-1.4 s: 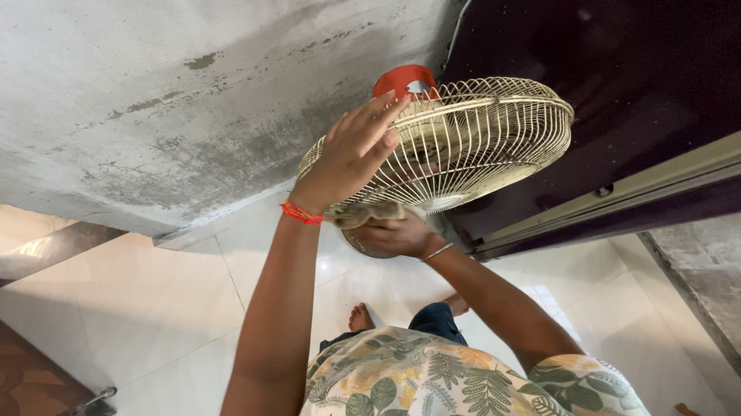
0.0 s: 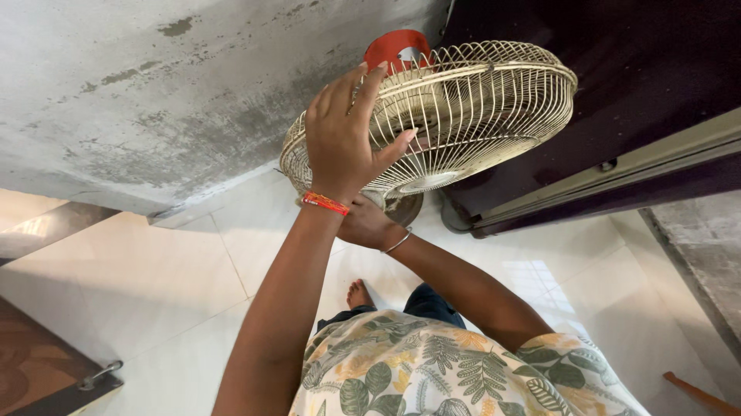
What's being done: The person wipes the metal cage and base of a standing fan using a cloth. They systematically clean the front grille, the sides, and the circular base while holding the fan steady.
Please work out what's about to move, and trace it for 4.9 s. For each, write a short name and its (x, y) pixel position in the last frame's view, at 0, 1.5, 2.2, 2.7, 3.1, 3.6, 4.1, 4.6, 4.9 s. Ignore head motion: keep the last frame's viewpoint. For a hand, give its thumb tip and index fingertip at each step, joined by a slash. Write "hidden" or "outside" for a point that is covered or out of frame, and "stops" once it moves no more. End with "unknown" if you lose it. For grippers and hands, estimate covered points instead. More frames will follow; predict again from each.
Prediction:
grey cleaning cloth: (370, 200) (424, 154) (431, 139) (472, 96) (464, 149) (480, 147) (504, 113) (502, 68) (484, 126)
left hand: (414, 131)/(380, 69) (409, 132)/(378, 69) (400, 137)/(373, 70) (406, 131)/(376, 70) stops
right hand: (338, 225)/(322, 212) (414, 168)/(421, 161) (422, 149)/(425, 145) (481, 121)/(472, 102) (465, 153)/(470, 140) (480, 162)/(488, 146) (505, 133)/(515, 109) (505, 94)/(505, 66) (482, 144)/(478, 126)

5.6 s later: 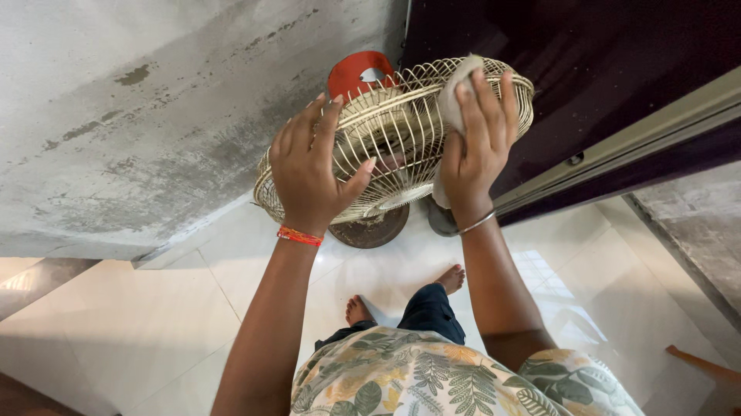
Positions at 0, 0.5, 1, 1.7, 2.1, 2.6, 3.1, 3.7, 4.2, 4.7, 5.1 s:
grey cleaning cloth: (456, 99) (448, 114) (448, 116) (427, 86) (428, 87) (426, 96) (438, 110) (438, 144) (440, 144) (451, 95) (454, 111)
left hand: (369, 155)/(337, 102) (369, 159)/(337, 104) (367, 160)/(334, 105) (361, 155)/(330, 104) (361, 155)/(332, 105) (380, 122)/(338, 80) (378, 127)/(345, 85) stops
right hand: (464, 123)/(462, 94) (454, 143)/(442, 120) (455, 134)/(444, 113) (436, 105)/(420, 85) (436, 93)/(428, 73) (434, 92)/(429, 76) (434, 141)/(434, 115) (439, 162)/(434, 147) (446, 166)/(437, 148) (458, 114)/(458, 81) (454, 130)/(452, 103)

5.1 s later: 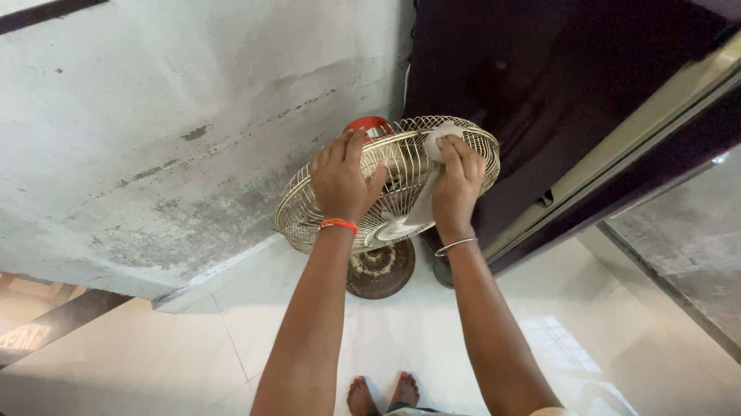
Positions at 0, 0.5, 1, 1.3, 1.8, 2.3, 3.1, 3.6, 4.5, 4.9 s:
grey cleaning cloth: (438, 148) (425, 152) (422, 158) (419, 166) (424, 156) (421, 181) (434, 161) (437, 179) (456, 173) (461, 157)
left hand: (382, 161)/(362, 133) (380, 164)/(359, 137) (381, 164)/(361, 134) (382, 165)/(360, 135) (383, 161)/(362, 132) (382, 161)/(362, 133) (389, 154)/(370, 126) (390, 153)/(372, 126) stops
right hand: (440, 163)/(435, 142) (434, 171)/(425, 150) (431, 171)/(423, 152) (424, 179)/(418, 159) (427, 173)/(421, 151) (417, 192)/(417, 176) (426, 180)/(431, 161) (430, 194)/(434, 176) (446, 183)/(453, 166) (458, 172)/(464, 156)

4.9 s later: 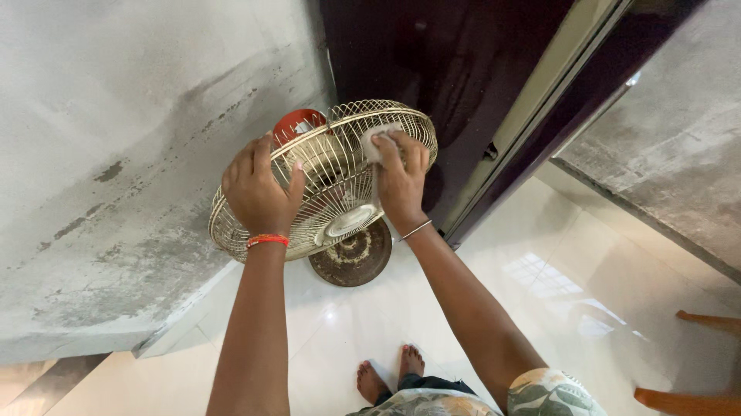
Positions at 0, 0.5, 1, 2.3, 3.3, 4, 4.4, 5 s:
grey cleaning cloth: (376, 144) (373, 175) (368, 188) (366, 162) (358, 199) (370, 162) (382, 174) (381, 178)
left hand: (295, 160)/(268, 134) (294, 157)/(269, 134) (299, 159)/(270, 134) (299, 158)/(272, 133) (300, 156)/(272, 132) (303, 158)/(264, 116) (334, 187)/(322, 129) (334, 185)/(327, 132)
right hand: (378, 160)/(378, 144) (375, 187)/(372, 171) (365, 200)/(360, 188) (370, 177)/(363, 166) (361, 217)/(350, 196) (373, 176)/(379, 141) (390, 185)/(397, 151) (382, 192)/(396, 162)

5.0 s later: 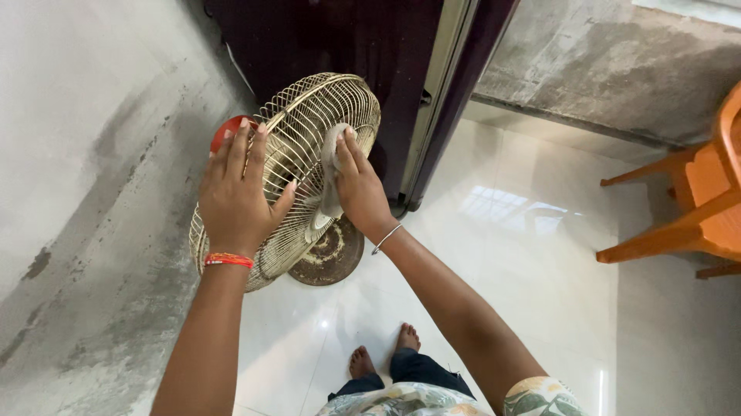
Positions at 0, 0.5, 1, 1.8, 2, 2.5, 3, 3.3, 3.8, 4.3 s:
grey cleaning cloth: (332, 159) (319, 136) (305, 136) (319, 165) (304, 141) (303, 169) (307, 184) (271, 169) (271, 189) (284, 173)
left hand: (289, 182)/(262, 128) (290, 178)/(262, 127) (291, 176)/(262, 122) (289, 174)/(253, 122) (288, 173)/(247, 124) (276, 167)/(236, 128) (277, 173)/(231, 128) (277, 205)/(213, 151) (276, 223)/(224, 167) (309, 243)/(273, 207)
right hand: (339, 173)/(342, 139) (322, 169)/(315, 131) (318, 161)/(305, 131) (317, 191)/(311, 161) (311, 164)/(297, 142) (310, 181)/(298, 168) (303, 198)/(297, 178) (257, 212)/(242, 186) (279, 208)/(261, 188) (287, 197)/(279, 178)

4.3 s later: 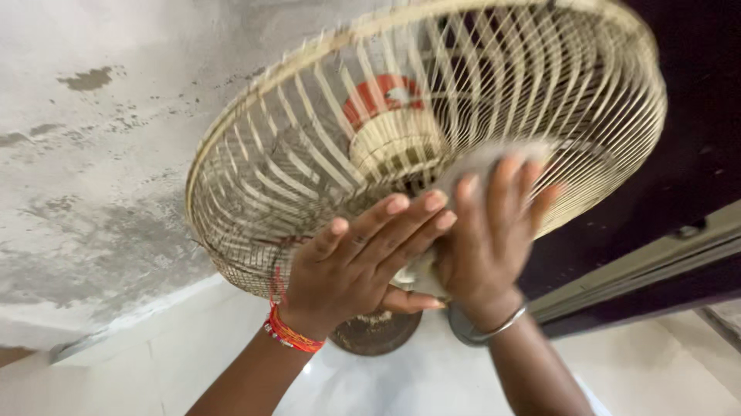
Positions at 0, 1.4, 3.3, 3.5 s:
grey cleaning cloth: (480, 179) (557, 245) (437, 235) (422, 205)
right hand: (452, 217)/(471, 181) (558, 255)/(581, 236) (411, 243)/(401, 238) (391, 230)/(384, 216)

